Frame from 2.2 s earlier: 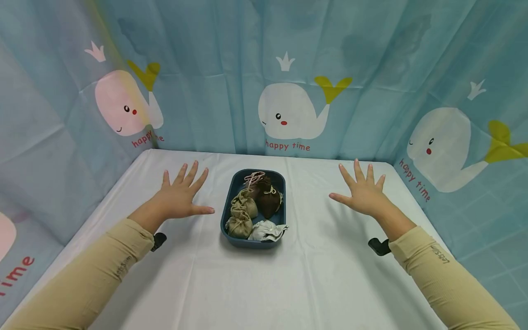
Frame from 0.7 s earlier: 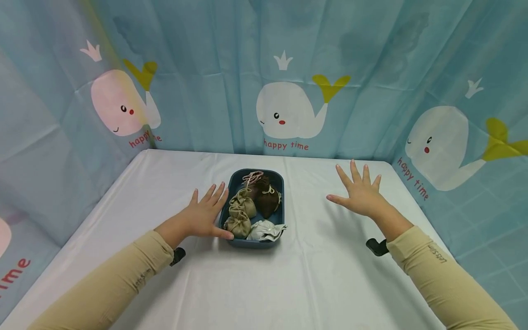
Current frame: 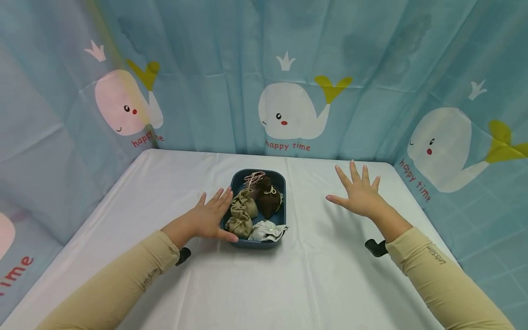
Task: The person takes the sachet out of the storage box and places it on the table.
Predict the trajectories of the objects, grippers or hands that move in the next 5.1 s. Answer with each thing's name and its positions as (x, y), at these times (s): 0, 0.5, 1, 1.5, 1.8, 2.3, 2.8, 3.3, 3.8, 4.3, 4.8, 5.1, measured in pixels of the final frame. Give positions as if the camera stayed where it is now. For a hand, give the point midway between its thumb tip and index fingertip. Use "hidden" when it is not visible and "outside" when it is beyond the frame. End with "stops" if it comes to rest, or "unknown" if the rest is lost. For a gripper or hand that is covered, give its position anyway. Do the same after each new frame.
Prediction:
right hand: (328, 182) (324, 178) (316, 179) (300, 186) (291, 194) (276, 212) (270, 226) (270, 231) (269, 234) (267, 229) (265, 221) (265, 218)

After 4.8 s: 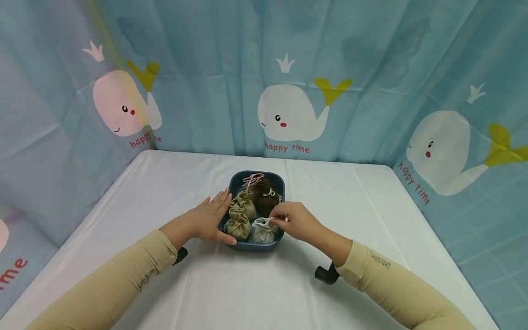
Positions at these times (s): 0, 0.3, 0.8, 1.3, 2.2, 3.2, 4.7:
white drawstring sachet: (263, 232) (264, 230) (267, 222) (272, 208) (288, 193) (308, 181) (313, 193)
right hand: (263, 223) (264, 220) (266, 210) (274, 195) (293, 179) (314, 167) (317, 181)

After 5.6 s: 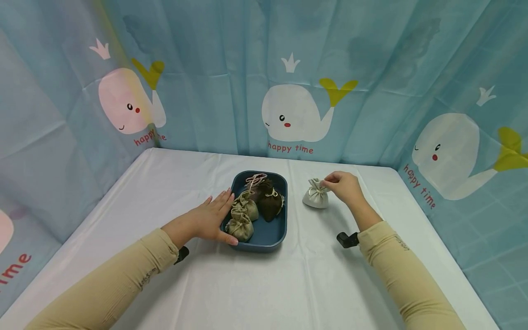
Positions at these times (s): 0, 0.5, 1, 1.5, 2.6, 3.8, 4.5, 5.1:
right hand: (319, 183) (323, 170) (314, 165) (286, 177) (242, 207) (236, 221) (237, 221) (240, 215)

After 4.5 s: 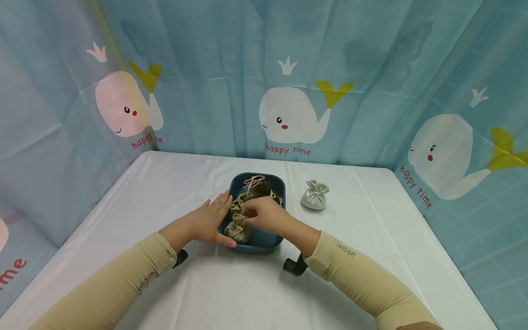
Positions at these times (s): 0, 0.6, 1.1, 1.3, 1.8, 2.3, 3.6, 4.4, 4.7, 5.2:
khaki drawstring sachet: (238, 228) (241, 229) (245, 223) (249, 221) (260, 211) (272, 204) (317, 191) (338, 191) (343, 193) (342, 198)
right hand: (235, 223) (238, 216) (245, 208) (249, 206) (262, 193) (279, 185) (328, 174) (351, 175) (356, 178) (353, 183)

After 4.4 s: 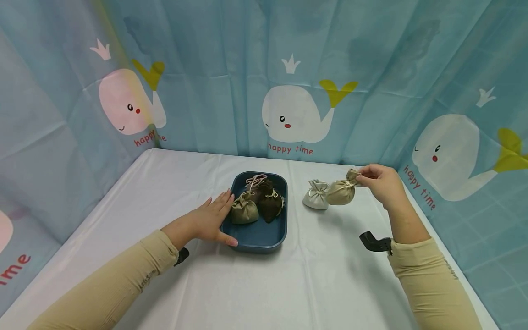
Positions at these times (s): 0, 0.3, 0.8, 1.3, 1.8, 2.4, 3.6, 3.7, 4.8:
khaki drawstring sachet: (341, 192) (346, 193) (345, 198) (340, 203) stops
right hand: (354, 176) (359, 178) (356, 183) (348, 189) (346, 191) (345, 187) (317, 176) (313, 176) (266, 179)

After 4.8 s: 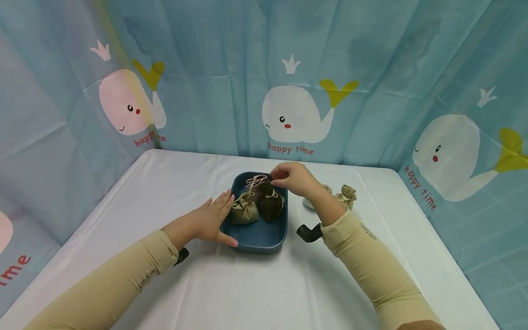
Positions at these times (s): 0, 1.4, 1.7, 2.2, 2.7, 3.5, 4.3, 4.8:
khaki drawstring sachet: (245, 210) (245, 210) (245, 210) (244, 212) (245, 212) (251, 211) (265, 195) (285, 190)
right hand: (266, 180) (241, 192) (239, 195) (240, 200) (242, 200) (248, 195) (269, 176) (291, 170)

